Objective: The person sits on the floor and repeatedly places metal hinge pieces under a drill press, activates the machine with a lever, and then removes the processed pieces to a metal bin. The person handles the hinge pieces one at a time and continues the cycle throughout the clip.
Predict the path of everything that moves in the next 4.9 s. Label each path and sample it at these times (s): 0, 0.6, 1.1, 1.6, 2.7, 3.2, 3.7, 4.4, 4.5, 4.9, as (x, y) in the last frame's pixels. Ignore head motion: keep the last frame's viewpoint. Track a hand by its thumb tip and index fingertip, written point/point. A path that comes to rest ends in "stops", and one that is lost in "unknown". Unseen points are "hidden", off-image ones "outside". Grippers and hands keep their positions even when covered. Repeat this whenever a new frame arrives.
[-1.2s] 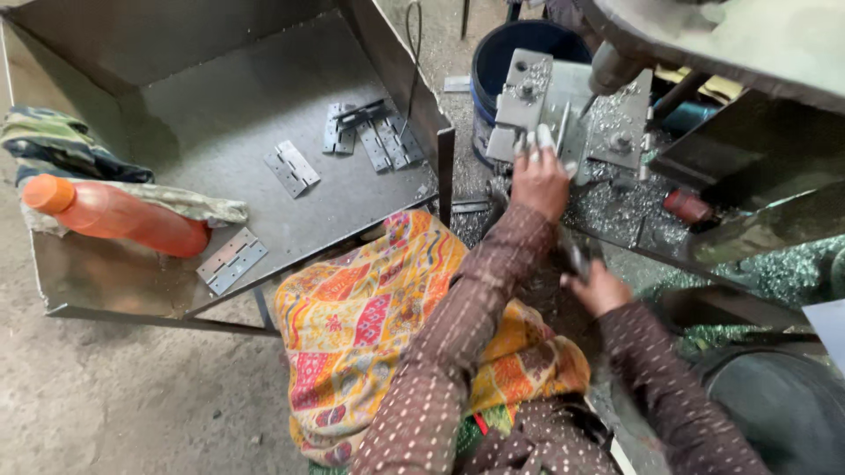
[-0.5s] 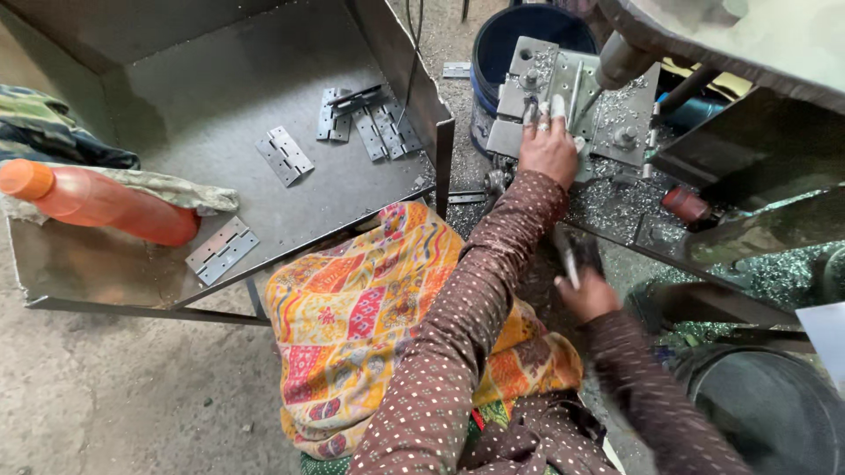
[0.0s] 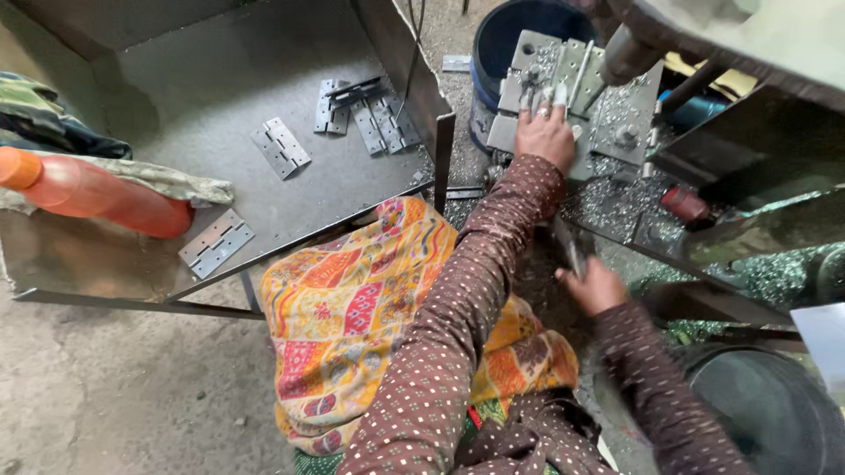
steel hinge: (281, 148) (281, 148) (298, 151) (355, 195) (493, 163) (540, 139) (565, 154) (569, 131) stops
metal drill press lever: (569, 249) (603, 247) (650, 267) (633, 257) (576, 250) (566, 252) (574, 246) (562, 263) (561, 258) (557, 263)
left hand: (563, 133)/(558, 131) (373, 153)/(354, 134) (319, 176)/(287, 119) (338, 179)/(327, 157) (494, 209)/(499, 193) (551, 190)/(554, 155) (578, 205)/(552, 174) (559, 171)/(552, 158) (555, 170)/(552, 154) (553, 166)/(550, 158)
right hand: (555, 272)/(582, 271) (588, 271)/(615, 269) (637, 294)/(652, 292) (618, 283)/(641, 288) (564, 273)/(590, 272) (552, 275)/(579, 273) (563, 270)/(595, 264) (549, 281)/(572, 277) (551, 280)/(581, 273) (541, 277)/(567, 266)

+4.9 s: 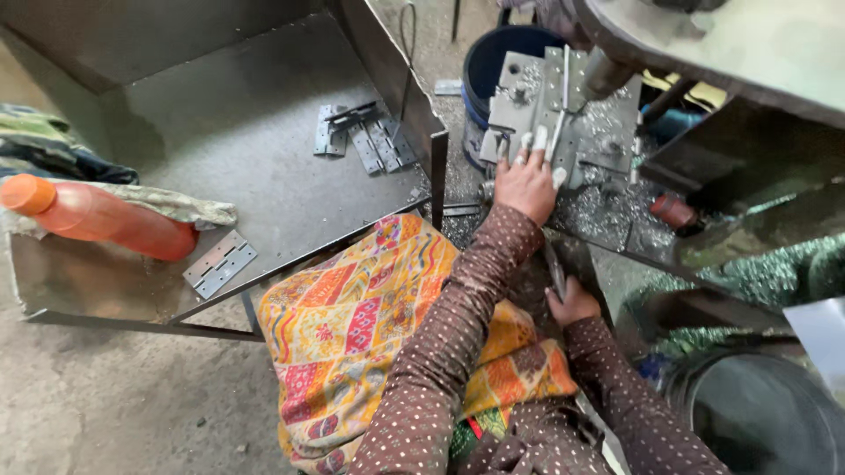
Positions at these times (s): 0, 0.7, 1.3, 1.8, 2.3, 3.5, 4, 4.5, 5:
steel hinge: (556, 139) (555, 123) (562, 105) (561, 94) (569, 186) (553, 141) (556, 123) (563, 106) (562, 107)
metal drill press lever: (554, 270) (558, 270) (566, 257) (559, 264) (562, 258) (552, 274) (557, 273) (563, 267) (563, 265)
left hand: (545, 176)/(542, 168) (545, 168)/(541, 160) (551, 157)/(547, 156) (546, 145)/(544, 145) (554, 209)/(554, 197) (548, 180)/(543, 163) (548, 162)/(544, 161) (553, 154)/(551, 148) (551, 161)/(547, 155)
right hand: (540, 285)/(564, 273) (542, 284)/(569, 275) (553, 284)/(583, 279) (549, 286)/(573, 279) (551, 279)/(577, 279) (542, 287)/(565, 285) (547, 284)/(574, 282) stops

